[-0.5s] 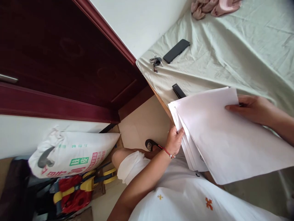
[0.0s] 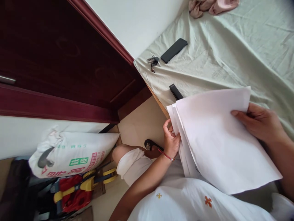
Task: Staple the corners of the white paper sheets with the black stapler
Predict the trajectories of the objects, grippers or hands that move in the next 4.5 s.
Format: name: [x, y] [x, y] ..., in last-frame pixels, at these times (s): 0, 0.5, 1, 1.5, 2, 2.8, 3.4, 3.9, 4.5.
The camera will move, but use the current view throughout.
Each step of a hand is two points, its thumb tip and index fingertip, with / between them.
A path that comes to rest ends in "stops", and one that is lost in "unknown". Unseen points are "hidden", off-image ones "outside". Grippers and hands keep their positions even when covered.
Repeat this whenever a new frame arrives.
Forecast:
stack of white paper sheets: [221, 138] [218, 138] [218, 141] [220, 144] [214, 141] [189, 119] [213, 101] [221, 99] [239, 102]
left hand: [184, 129]/[171, 121] [180, 131]/[179, 135] [182, 135]/[176, 132] [182, 135]/[173, 127] [181, 134]/[168, 124] [175, 129]/[173, 123] [196, 121]/[194, 120] [173, 123]/[172, 119] [195, 167]/[205, 162]
right hand: [231, 114]/[229, 110] [231, 114]/[230, 115] [230, 114]/[228, 110] [232, 114]/[227, 112] [231, 113]/[229, 110] [238, 114]/[226, 109] [233, 124]/[225, 111] [242, 119]/[240, 103] [250, 115]/[255, 100]

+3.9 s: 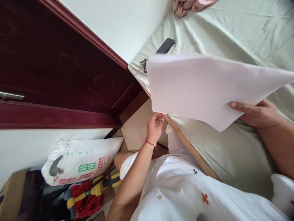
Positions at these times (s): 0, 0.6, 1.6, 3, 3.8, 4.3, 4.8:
stack of white paper sheets: [209, 89] [226, 89] [221, 96] [209, 100] [213, 103] [206, 86] [221, 139]
left hand: [166, 118]/[166, 115] [193, 158]/[201, 152] [202, 170]/[206, 169] [158, 112]/[157, 104] [173, 118]/[175, 113] [167, 114]/[172, 116] [167, 129]/[168, 134]
right hand: [230, 104]/[228, 91] [236, 100]/[241, 85] [224, 109]/[229, 96] unknown

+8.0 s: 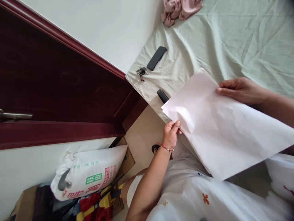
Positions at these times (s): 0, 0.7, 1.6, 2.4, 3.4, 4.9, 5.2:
stack of white paper sheets: [221, 123] [218, 119] [211, 111] [209, 109] [211, 111] [216, 117] [215, 115]
left hand: [181, 120]/[178, 127] [175, 121]/[173, 124] [173, 120]/[173, 119] [176, 122]/[166, 121] [177, 122]/[174, 120] [177, 121]/[169, 123] [176, 119]/[167, 116]
right hand: [216, 94]/[217, 97] [216, 95]/[212, 95] [217, 94]/[211, 89] [216, 94]/[210, 87] [216, 94]/[211, 89] [214, 94]/[213, 91] [214, 91]/[215, 92]

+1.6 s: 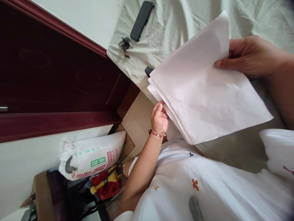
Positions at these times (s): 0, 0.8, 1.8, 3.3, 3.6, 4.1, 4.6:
stack of white paper sheets: [207, 89] [205, 87] [207, 90] [212, 96] [212, 95] [211, 95] [202, 95]
left hand: [163, 103]/[164, 102] [167, 105]/[157, 105] [168, 105]/[165, 104] [168, 104]/[160, 106] [166, 101]/[158, 99] [167, 101]/[166, 102] [166, 101]/[165, 101]
right hand: [215, 67]/[209, 61] [215, 66]/[208, 59] [214, 67]/[209, 62] [212, 67]/[212, 65] [212, 63]/[213, 66] stops

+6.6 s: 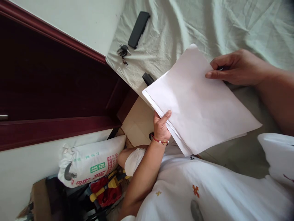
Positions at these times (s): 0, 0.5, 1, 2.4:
stack of white paper sheets: [198, 103] [165, 85] [150, 69] [199, 78]
left hand: [172, 110]/[165, 103] [148, 102]/[148, 99] [135, 95]/[138, 86] [151, 104]/[151, 101]
right hand: [205, 76]/[213, 77] [212, 72]/[199, 67] [214, 83]/[196, 78] [209, 78]/[204, 67]

